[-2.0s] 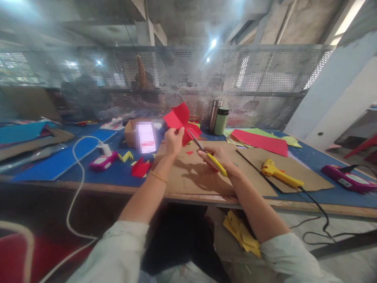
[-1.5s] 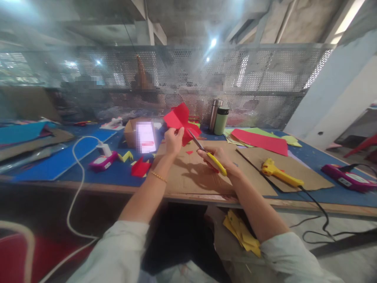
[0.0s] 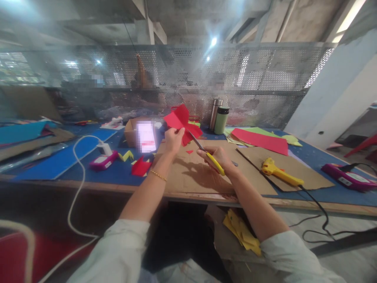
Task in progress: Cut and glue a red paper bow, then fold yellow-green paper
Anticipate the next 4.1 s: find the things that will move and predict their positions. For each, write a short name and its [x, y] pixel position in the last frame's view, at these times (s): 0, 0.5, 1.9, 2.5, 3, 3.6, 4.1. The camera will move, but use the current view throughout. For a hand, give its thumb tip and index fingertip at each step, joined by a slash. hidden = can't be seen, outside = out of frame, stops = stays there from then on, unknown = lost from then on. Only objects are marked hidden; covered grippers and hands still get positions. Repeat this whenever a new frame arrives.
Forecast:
yellow-handled scissors: [205, 153] [205, 152] [205, 152] [211, 146] [208, 153] stops
right hand: [195, 150]/[201, 159] [195, 151]/[198, 158] [195, 152]/[198, 158] [200, 146]/[203, 149] [198, 154]/[201, 158] stops

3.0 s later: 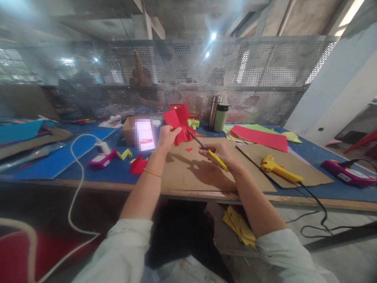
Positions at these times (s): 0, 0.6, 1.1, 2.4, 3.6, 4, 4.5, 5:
red paper bow cutout: [178, 123] [179, 124] [179, 125] [190, 126] [174, 120] stops
yellow-handled scissors: [207, 150] [207, 151] [207, 152] [211, 141] [210, 145] [203, 152] stops
left hand: [182, 129]/[178, 133] [183, 132]/[177, 137] [184, 133]/[179, 136] [193, 130]/[189, 132] [176, 124]/[173, 129] [177, 124]/[173, 130] [180, 126]/[177, 133] [180, 126]/[178, 132]
right hand: [197, 151]/[200, 156] [196, 154]/[198, 156] [195, 155]/[198, 156] [200, 144]/[204, 143] [200, 145]/[205, 150] [193, 153]/[200, 158] [193, 151]/[198, 156] [193, 152]/[196, 156]

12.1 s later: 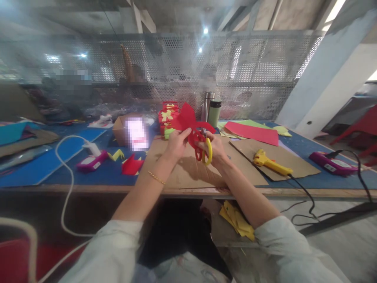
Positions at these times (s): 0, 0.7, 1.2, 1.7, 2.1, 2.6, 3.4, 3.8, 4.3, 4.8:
red paper bow cutout: [190, 124] [194, 139] [199, 157] [204, 134] [209, 121] [208, 121] [168, 114] [177, 121] stops
yellow-handled scissors: [204, 138] [223, 130] [211, 144] [226, 128] [226, 127] [226, 127] [199, 137] stops
left hand: [195, 127]/[191, 130] [186, 141]/[184, 139] unknown
right hand: [194, 144]/[196, 136] [211, 128]/[217, 126] [203, 154]/[202, 146] [211, 131]/[213, 128] [214, 124]/[217, 123] [214, 125]/[218, 127] [188, 137]/[193, 140] [189, 137]/[195, 143] stops

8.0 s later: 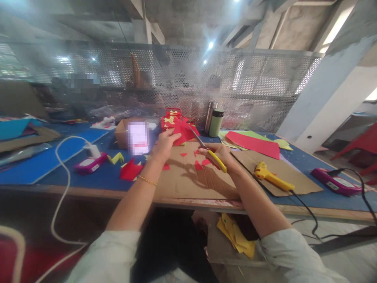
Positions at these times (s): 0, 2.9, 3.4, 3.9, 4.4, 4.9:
red paper bow cutout: [183, 130] hidden [180, 142] stops
yellow-handled scissors: [207, 149] [210, 157] stops
right hand: [196, 151]/[200, 155] [201, 162]/[204, 165] [201, 161]/[205, 165] [202, 161]/[205, 166] [201, 162]/[205, 165] [202, 163]/[201, 162]

